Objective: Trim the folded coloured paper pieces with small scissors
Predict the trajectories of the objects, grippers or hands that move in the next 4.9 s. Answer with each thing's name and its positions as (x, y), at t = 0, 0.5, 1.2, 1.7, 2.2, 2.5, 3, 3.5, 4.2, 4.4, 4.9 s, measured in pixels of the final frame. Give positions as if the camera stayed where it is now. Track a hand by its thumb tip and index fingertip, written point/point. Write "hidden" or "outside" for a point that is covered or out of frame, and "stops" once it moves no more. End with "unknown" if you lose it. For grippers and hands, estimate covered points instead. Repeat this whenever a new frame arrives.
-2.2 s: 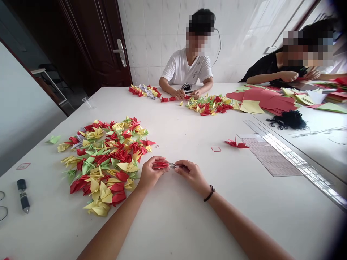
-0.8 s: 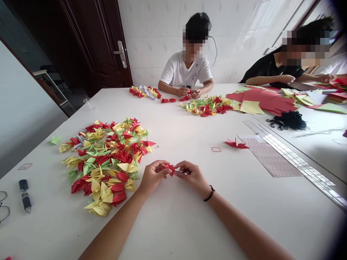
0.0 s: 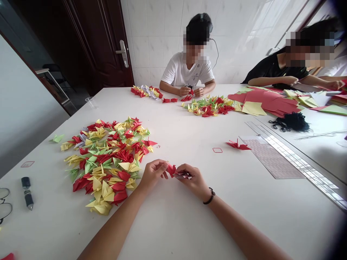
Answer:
small thread scissors: (183, 174) (183, 171) (183, 168) (182, 167) (182, 167) (182, 167) (185, 164) (183, 166) (187, 162) (185, 162) (184, 164)
left hand: (169, 163)/(170, 167) (169, 165)/(173, 161) (174, 170)/(175, 161) (172, 169)/(172, 156) (173, 169)/(170, 156) (172, 169)/(168, 154) (170, 168)/(169, 169) (176, 173)/(174, 176) (174, 171)/(173, 175) (174, 171)/(174, 175) (175, 173)/(171, 178)
right hand: (177, 175)/(176, 175) (175, 172)/(178, 175) (176, 171)/(178, 175) (175, 171)/(180, 175) (175, 171)/(179, 174) (175, 172)/(179, 175) (178, 168)/(181, 172) (175, 170)/(181, 174) (179, 167)/(182, 171) (178, 168)/(181, 171) (177, 169)/(179, 172)

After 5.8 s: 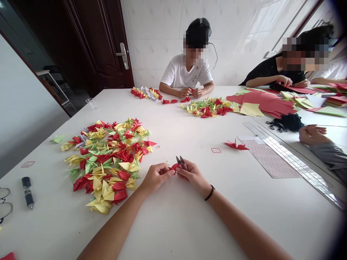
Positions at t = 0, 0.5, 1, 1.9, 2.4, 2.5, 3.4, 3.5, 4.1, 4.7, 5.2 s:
small thread scissors: (182, 164) (181, 163) (182, 169) (184, 162) (185, 168) (179, 175) (208, 151) (215, 150) (194, 156) (185, 169) (183, 167)
red folded paper crane: (175, 168) (173, 166) (171, 165) (169, 164) (169, 166) (168, 170) (196, 150) (212, 143) stops
yellow folded paper crane: (129, 167) (129, 167) (129, 167) (129, 167) (129, 167) (129, 167) (129, 167) (129, 167) (149, 167) (170, 168) (176, 169)
left hand: (174, 171)/(169, 177) (173, 168)/(172, 167) (171, 167)/(169, 156) (171, 169)/(169, 161) (172, 173)/(167, 165) (172, 175)/(170, 165) (168, 166)/(171, 157) (164, 163)/(167, 157) (135, 166)/(132, 162) (175, 171)/(174, 166) (169, 170)/(171, 158)
right hand: (175, 168)/(179, 172) (176, 167)/(180, 170) (176, 169)/(175, 171) (183, 161)/(182, 168) (175, 174)/(175, 162) (171, 179)/(170, 165) (198, 150)/(198, 152) (203, 149)/(210, 143) (187, 156)/(189, 148) (174, 171)/(176, 171) (176, 170)/(184, 170)

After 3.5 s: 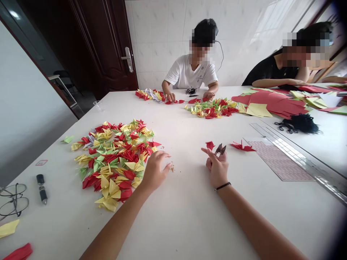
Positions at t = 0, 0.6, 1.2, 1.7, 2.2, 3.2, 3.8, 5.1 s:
small thread scissors: (220, 151) (199, 156) (190, 169) (188, 167) (187, 168) (184, 166) stops
yellow folded paper crane: (135, 166) (154, 167) (175, 168) (181, 169) (179, 169) (173, 167) stops
left hand: (169, 163)/(172, 157) (140, 166)/(138, 161) (180, 171)/(179, 166) (174, 170)/(176, 158) (177, 173)/(180, 169) (173, 166)/(172, 168) (173, 166)/(173, 169) (174, 168)/(172, 172)
right hand: (208, 149)/(215, 143) (192, 157)/(194, 149) (179, 171)/(181, 171) (181, 170)/(189, 170) (179, 172)/(186, 170) (181, 166)/(185, 168) (180, 168)/(184, 170) (180, 167)/(183, 172)

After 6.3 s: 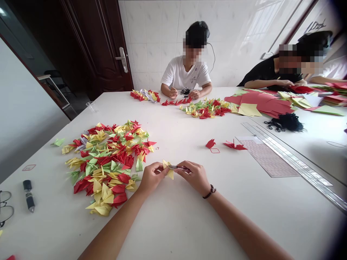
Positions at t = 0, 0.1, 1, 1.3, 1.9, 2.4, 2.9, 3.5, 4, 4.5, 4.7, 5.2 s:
small thread scissors: (177, 168) (177, 168) (178, 169) (178, 169) (178, 169) (185, 163) (185, 165) (180, 171) (177, 167) (177, 168) (177, 168) (182, 165)
yellow folded paper crane: (169, 169) (168, 169) (169, 170) (169, 170) (169, 170) (166, 167) (161, 163) (165, 167) (161, 164) stops
left hand: (169, 168)/(168, 170) (169, 169)/(168, 170) (171, 170)/(168, 172) (171, 170)/(169, 171) (170, 170)/(169, 171) (168, 166)/(166, 162) (161, 161)/(159, 164) (171, 171)/(168, 161) (166, 165)/(162, 161) stops
right hand: (175, 169)/(178, 170) (175, 169)/(178, 170) (176, 170)/(181, 172) (176, 169)/(181, 171) (176, 170)/(181, 171) (182, 165)/(184, 164) (177, 169)/(179, 165) (174, 171)/(176, 174) (174, 168)/(178, 171) (175, 168)/(180, 174) (175, 168)/(181, 174) (178, 165)/(180, 168)

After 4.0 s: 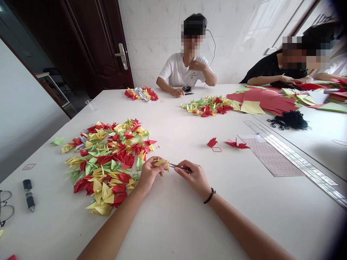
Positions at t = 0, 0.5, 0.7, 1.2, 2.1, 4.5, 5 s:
small thread scissors: (178, 167) (178, 168) (179, 168) (183, 164) (183, 172) (157, 182) (156, 184)
yellow folded paper crane: (162, 164) (163, 165) (163, 165) (163, 165) (172, 172) (200, 147) (200, 147)
left hand: (167, 164)/(162, 160) (168, 166)/(163, 161) (168, 166)/(163, 162) (169, 166)/(165, 160) (177, 179)/(175, 165) (191, 192)/(172, 196) (191, 192)/(170, 191)
right hand: (175, 168)/(179, 171) (176, 167)/(181, 174) (176, 168)/(182, 174) (179, 164)/(182, 168) (177, 174)/(180, 176) (175, 188)/(164, 200) (172, 181)/(169, 197)

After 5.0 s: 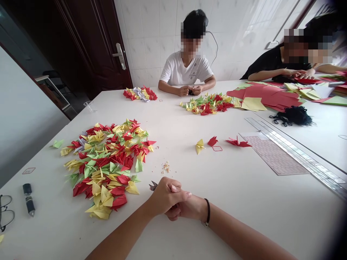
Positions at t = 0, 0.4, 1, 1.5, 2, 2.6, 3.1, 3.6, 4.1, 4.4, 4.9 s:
small thread scissors: (155, 186) (153, 189) (163, 189) (164, 189) (164, 188) (164, 190) (171, 180) (185, 164) (186, 161) (188, 157) (186, 158)
yellow folded paper crane: (132, 188) (132, 188) (132, 188) (122, 187) (110, 183) (107, 180) (150, 197) (170, 212) (160, 168) (154, 154) (157, 158)
red folded paper crane: (124, 180) (124, 180) (124, 180) hidden hidden (102, 177) (151, 190) (167, 197) stops
left hand: (190, 195)/(169, 193) (190, 196)/(167, 194) (133, 191)/(125, 180) (124, 187)/(125, 181) (109, 185)/(112, 176) (108, 180)/(99, 166) (155, 202)/(153, 186) (174, 221)/(173, 187) (165, 172)/(160, 164) (159, 157)/(155, 149) (160, 160)/(160, 153)
right hand: (171, 183)/(167, 200) (170, 186)/(168, 202) (169, 181)/(155, 190) (165, 185)/(156, 190) (164, 185)/(156, 190) (164, 186)/(156, 190) (176, 174)/(163, 179) (187, 160)/(178, 161) (188, 157)/(179, 159) (187, 158)/(181, 154) (185, 159)/(179, 157)

